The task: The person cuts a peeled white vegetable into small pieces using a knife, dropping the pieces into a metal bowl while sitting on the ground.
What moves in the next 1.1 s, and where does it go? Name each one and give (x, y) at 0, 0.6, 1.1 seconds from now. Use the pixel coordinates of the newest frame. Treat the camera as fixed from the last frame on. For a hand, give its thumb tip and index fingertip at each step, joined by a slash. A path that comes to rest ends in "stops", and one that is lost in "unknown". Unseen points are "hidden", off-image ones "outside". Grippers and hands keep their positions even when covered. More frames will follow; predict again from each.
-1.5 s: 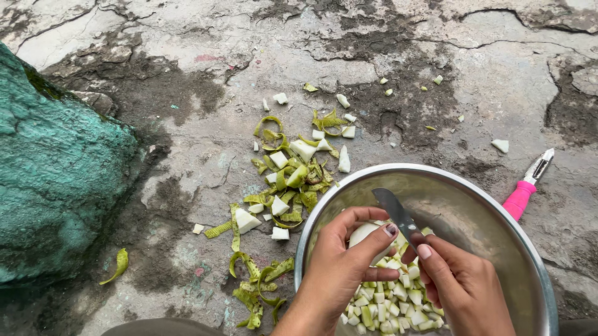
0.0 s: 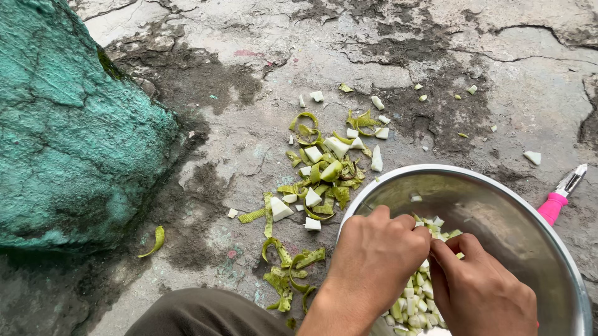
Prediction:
left hand: (407, 247)/(412, 244) (428, 250)/(402, 214) (413, 234)/(417, 218)
right hand: (433, 259)/(429, 238) (438, 254)/(436, 258) (447, 251)/(432, 256)

